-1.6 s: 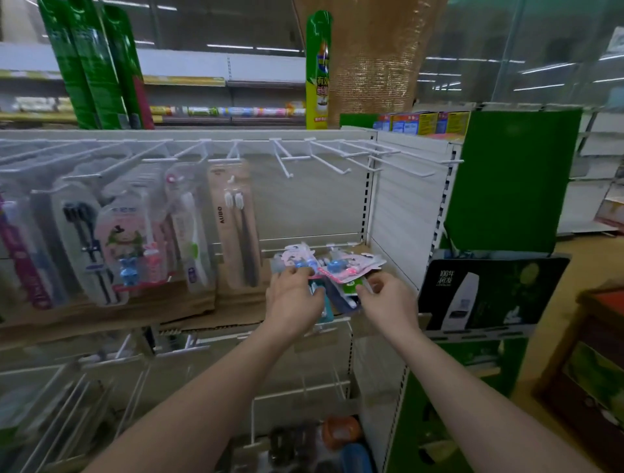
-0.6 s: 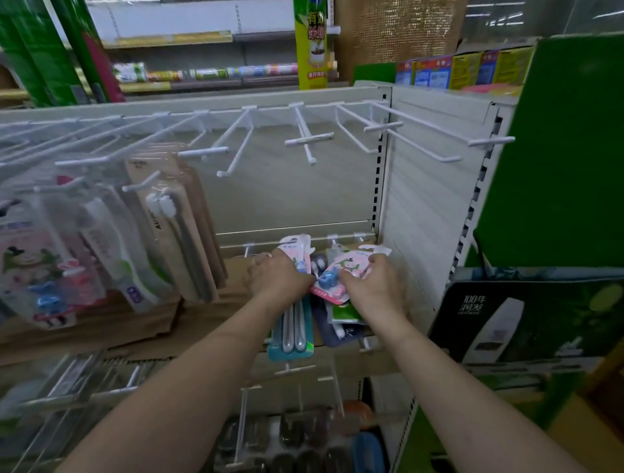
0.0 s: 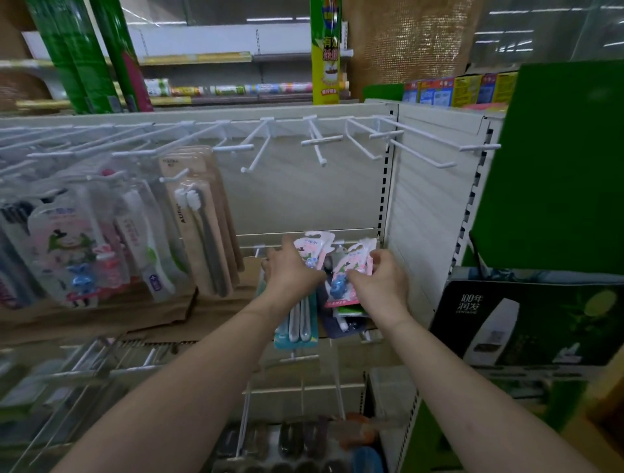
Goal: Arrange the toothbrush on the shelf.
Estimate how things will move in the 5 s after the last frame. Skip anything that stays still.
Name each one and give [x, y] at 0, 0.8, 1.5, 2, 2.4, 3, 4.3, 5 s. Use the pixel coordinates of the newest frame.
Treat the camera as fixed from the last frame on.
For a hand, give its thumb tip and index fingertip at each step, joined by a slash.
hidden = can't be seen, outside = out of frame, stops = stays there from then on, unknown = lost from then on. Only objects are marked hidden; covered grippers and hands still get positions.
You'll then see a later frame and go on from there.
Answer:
pink children's toothbrush pack: [310, 256] [255, 290] [27, 358] outside outside outside outside [19, 270]
pink children's toothbrush pack: [349, 274] [302, 290] [105, 382] outside outside [45, 262] [68, 247] hidden
left hand: [327, 276]/[294, 249] [280, 344]/[244, 281] [36, 390]/outside outside outside outside outside [26, 299]/outside
right hand: [349, 271]/[364, 258] [286, 315]/[292, 304] [119, 392]/[126, 372] [16, 353]/[24, 324] [28, 293]/[25, 269] [73, 275]/[70, 261] [88, 295]/[107, 292] [101, 300]/[118, 297]

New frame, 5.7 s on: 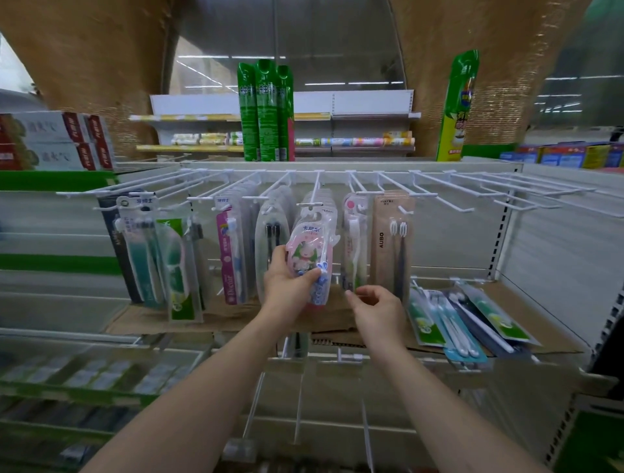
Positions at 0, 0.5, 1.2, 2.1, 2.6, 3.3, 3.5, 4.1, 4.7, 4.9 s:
green and white toothbrush pack: [424, 318] [424, 318] [424, 318] [424, 318] [426, 296] [424, 297] [424, 296] [440, 295] [442, 294] [441, 305]
green and white toothbrush pack: [495, 314] [495, 314] [495, 314] [495, 314] [494, 305] [480, 301] [477, 301] [479, 297] [482, 280] [474, 299]
left hand: [320, 270]/[301, 253] [317, 272]/[302, 271] [315, 359]/[305, 358] [457, 357]/[438, 348] [460, 318]/[439, 307] [433, 308]/[418, 302] [433, 309]/[420, 301] [450, 300]/[439, 290] [457, 295]/[433, 281] [456, 304]/[434, 284]
right hand: [350, 288]/[356, 289] [353, 290]/[358, 292] [356, 381]/[367, 369] [494, 371]/[495, 357] [502, 315]/[505, 313] [484, 316]/[497, 306] [478, 318]/[488, 311] [487, 311]/[494, 314] [487, 293]/[490, 296] [474, 319]/[477, 313]

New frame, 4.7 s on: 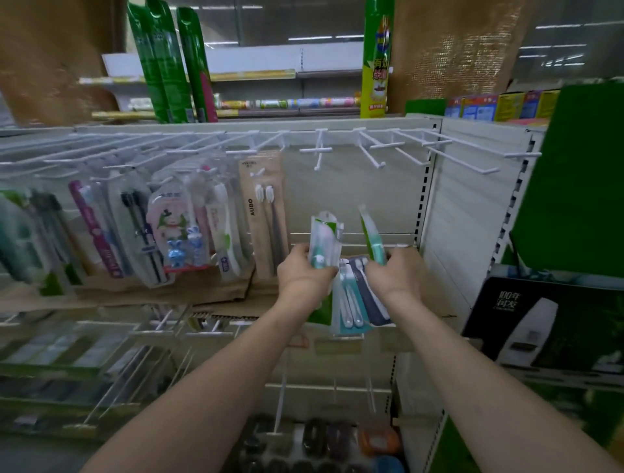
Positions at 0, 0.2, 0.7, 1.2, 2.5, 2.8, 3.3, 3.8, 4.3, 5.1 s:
green and white toothbrush pack: [324, 261] [311, 273] [201, 310] [59, 347] outside outside outside outside outside outside
green and white toothbrush pack: [374, 246] [360, 266] [276, 304] [147, 339] [6, 254] outside [1, 247] [44, 235] [63, 229] hidden
left hand: [333, 263]/[315, 248] [320, 273]/[304, 252] [211, 304]/[194, 287] [64, 339]/[48, 319] outside outside outside outside outside outside
right hand: [370, 260]/[376, 262] [350, 286]/[357, 280] [263, 290]/[270, 303] [119, 334]/[145, 344] outside outside outside [27, 231]/[37, 236] [46, 231]/[64, 236] [52, 255]/[58, 260]

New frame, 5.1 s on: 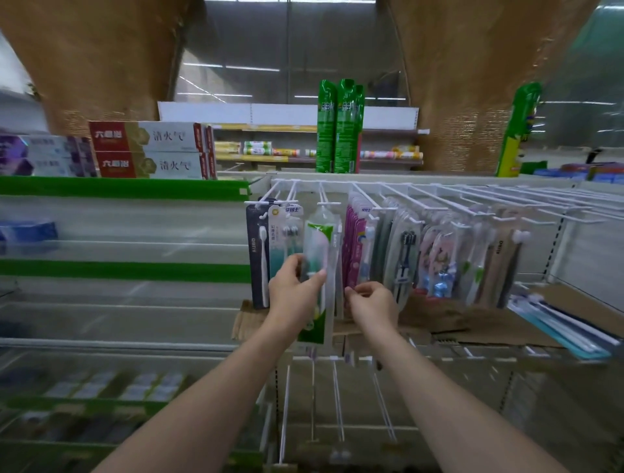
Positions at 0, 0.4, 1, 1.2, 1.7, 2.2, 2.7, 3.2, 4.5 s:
green and white toothbrush pack: [318, 276] [322, 275] [324, 262] [325, 261] [321, 261] [324, 271] stops
left hand: [322, 268]/[317, 258] [326, 266]/[312, 252] [324, 263]/[316, 255] [325, 268]/[316, 268] [327, 295]/[308, 304] [330, 313]/[318, 320] [403, 374]/[380, 362] [524, 417]/[489, 390] [604, 350]/[579, 336]
right hand: [349, 285]/[352, 289] [352, 285]/[354, 288] [348, 281]/[350, 284] [350, 288]/[351, 289] [348, 308]/[349, 305] [360, 327]/[364, 317] [446, 399]/[456, 382] [561, 456]/[563, 422] outside/[623, 365]

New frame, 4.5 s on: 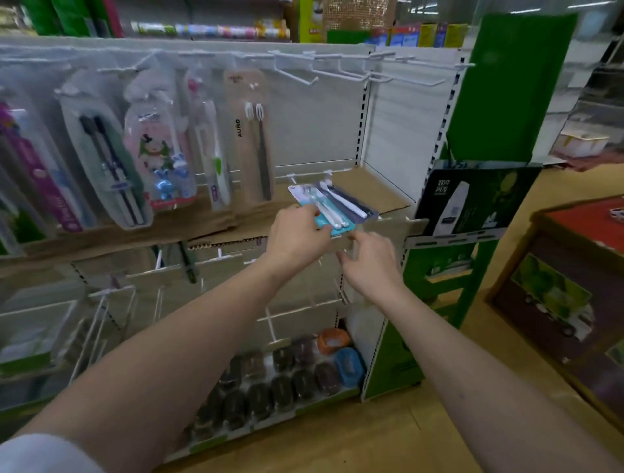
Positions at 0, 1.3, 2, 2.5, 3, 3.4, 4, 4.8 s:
teal twin toothbrush pack: [324, 209] [323, 203] [324, 188] [328, 181] [332, 181] [306, 187] [178, 246] outside
navy twin toothbrush pack: [347, 201] [339, 196] [351, 188] [346, 176] [350, 183] [335, 191] [243, 234] outside
left hand: [326, 225]/[317, 216] [336, 207]/[316, 203] [329, 197]/[322, 181] [340, 183]/[322, 180] [351, 189]/[320, 173] [330, 198]/[292, 175] [207, 255]/[157, 229] outside
right hand: [338, 251]/[348, 236] [346, 202]/[353, 198] [357, 192]/[362, 184] [346, 182]/[350, 175] [351, 190]/[353, 180] [341, 195]/[342, 188] [241, 249]/[244, 241] outside

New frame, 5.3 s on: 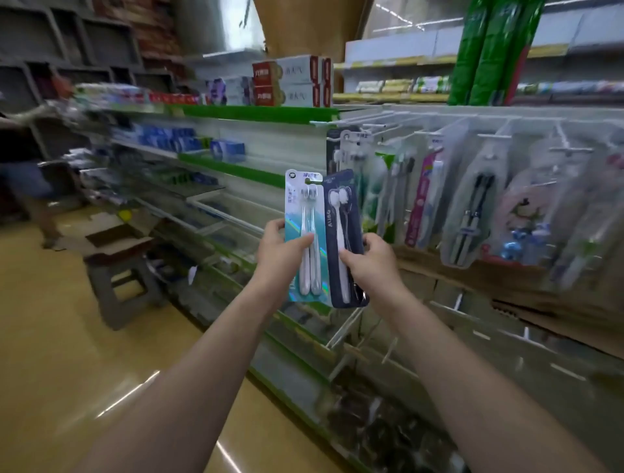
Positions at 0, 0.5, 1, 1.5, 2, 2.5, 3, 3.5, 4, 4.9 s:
teal twin toothbrush pack: [306, 236] [267, 215] [258, 212] [270, 198] [286, 191] [284, 191] [284, 190] [289, 188] [299, 200] [335, 190]
navy twin toothbrush pack: [345, 239] [257, 211] [217, 193] [261, 168] [288, 164] [274, 163] [288, 168] [300, 164] [290, 141] [290, 141]
left hand: [310, 234]/[294, 223] [267, 212]/[261, 200] [258, 209]/[256, 197] [270, 195]/[267, 184] [287, 188]/[282, 177] [285, 189]/[280, 180] [284, 188]/[279, 177] [288, 191]/[283, 177] [296, 208]/[295, 196] [333, 190]/[332, 181]
right hand: [339, 246]/[345, 242] [307, 229]/[311, 226] [296, 223]/[296, 220] [312, 196]/[313, 195] [325, 191]/[326, 195] [315, 199]/[315, 194] [324, 197]/[324, 198] [328, 195]/[331, 204] [329, 213]/[347, 216] [352, 207]/[353, 210]

